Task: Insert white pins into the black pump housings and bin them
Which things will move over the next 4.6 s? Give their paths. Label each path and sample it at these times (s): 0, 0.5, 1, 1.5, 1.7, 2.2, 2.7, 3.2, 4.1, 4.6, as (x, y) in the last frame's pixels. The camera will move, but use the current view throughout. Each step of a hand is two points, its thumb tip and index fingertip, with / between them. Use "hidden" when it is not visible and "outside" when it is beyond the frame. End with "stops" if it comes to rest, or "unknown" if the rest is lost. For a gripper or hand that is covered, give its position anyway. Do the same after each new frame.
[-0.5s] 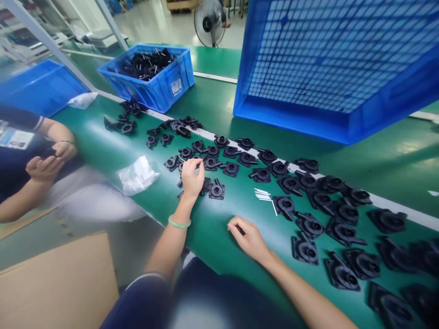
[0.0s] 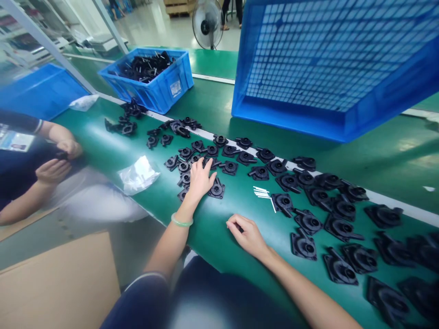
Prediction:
black pump housing: (211, 163) (211, 168) (209, 165) (227, 177) (240, 188) (242, 197) (242, 198) (242, 200) (250, 202) (251, 204)
white pin: (273, 205) (273, 205) (273, 205) (273, 205) (273, 205) (273, 205) (275, 202) (278, 207) (252, 210) (255, 210)
left hand: (215, 173)/(212, 159) (208, 169)/(211, 165) (210, 167)/(208, 164) (221, 175)/(225, 176) (235, 187)/(235, 187) (242, 198)/(236, 197) (243, 197)/(237, 196) (244, 200)/(238, 197) (245, 197)/(243, 200) (246, 198)/(246, 200)
right hand: (229, 223)/(230, 230) (229, 223)/(230, 230) (229, 224)/(231, 231) (229, 224)/(230, 230) (229, 224)/(230, 230) (245, 215)/(245, 219) (278, 208)/(275, 204) (285, 210)/(284, 217) (258, 215)/(256, 214) (262, 216)/(260, 215)

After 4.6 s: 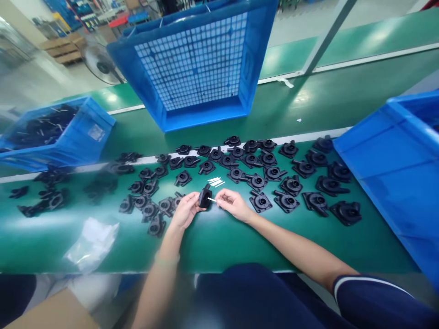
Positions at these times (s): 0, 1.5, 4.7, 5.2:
right hand: (217, 201)/(217, 201) (223, 199)/(225, 204) unknown

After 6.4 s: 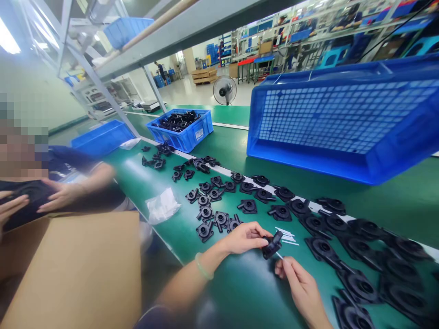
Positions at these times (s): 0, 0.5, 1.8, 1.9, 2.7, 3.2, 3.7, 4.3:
black pump housing: (272, 245) (270, 245) (250, 224) (254, 229) (277, 257) outside hidden hidden
white pin: (279, 256) (278, 255) hidden hidden hidden outside hidden hidden
left hand: (267, 245)/(264, 237) (266, 243)/(263, 237) (255, 226)/(253, 220) (258, 231)/(258, 224) unknown
right hand: (283, 262)/(278, 274) (280, 262)/(274, 271) (275, 262)/(267, 266) (275, 263)/(268, 267) (285, 265)/(273, 255) outside unknown

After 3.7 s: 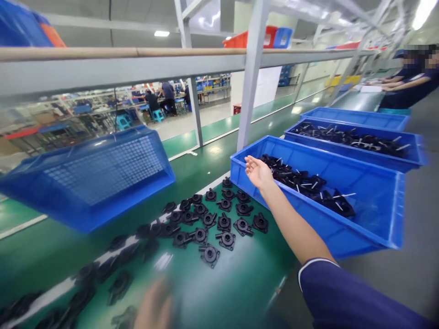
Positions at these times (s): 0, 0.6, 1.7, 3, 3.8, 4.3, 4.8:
black pump housing: (125, 320) (125, 320) (125, 320) (121, 311) (151, 296) (152, 295) (158, 289)
white pin: hidden hidden (144, 323) (150, 293) (151, 288) (150, 290) (157, 280)
left hand: (168, 294)/(164, 278) (131, 298)/(126, 288) (83, 323)/(82, 317) (95, 313)/(108, 325) (131, 292)/(146, 297) (134, 293)/(147, 299) (133, 294)/(151, 298)
right hand: (252, 159)/(250, 157) (170, 265)/(170, 267) (147, 320)/(144, 323) (149, 298)/(144, 303) (151, 293)/(145, 295) (150, 292)/(145, 295) (154, 287)/(152, 288)

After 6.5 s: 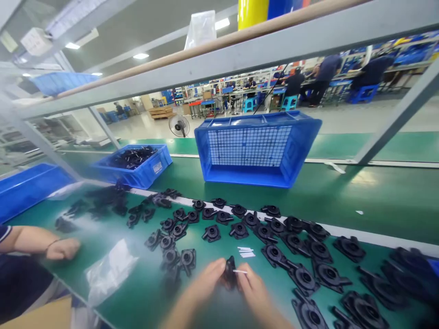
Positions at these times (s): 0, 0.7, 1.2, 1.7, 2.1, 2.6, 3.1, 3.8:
black pump housing: (230, 272) (222, 261) (200, 244) (210, 251) (215, 255) (215, 254) (230, 272) (232, 283)
white pin: (240, 271) (231, 265) (208, 242) hidden hidden hidden hidden (243, 294)
left hand: (226, 263)/(231, 276) (218, 253)/(223, 255) (198, 241)/(199, 247) (212, 251)/(207, 243) (220, 257)/(214, 242) (225, 257)/(217, 242) (229, 262)/(231, 262) (223, 259)/(226, 264)
right hand: (238, 272)/(239, 284) (233, 275)/(228, 272) (232, 275)/(225, 270) (230, 276)/(224, 273) (230, 276)/(224, 273) (233, 272)/(230, 256) (236, 270)/(232, 255) (240, 276)/(235, 274)

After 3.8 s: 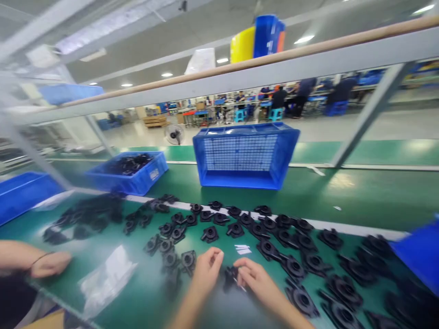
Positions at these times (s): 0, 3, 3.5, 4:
black pump housing: (210, 235) (210, 235) (215, 239) (220, 245)
left hand: (222, 254)/(224, 259) (206, 239)/(204, 233) (211, 245)/(208, 239) (223, 254)/(220, 238)

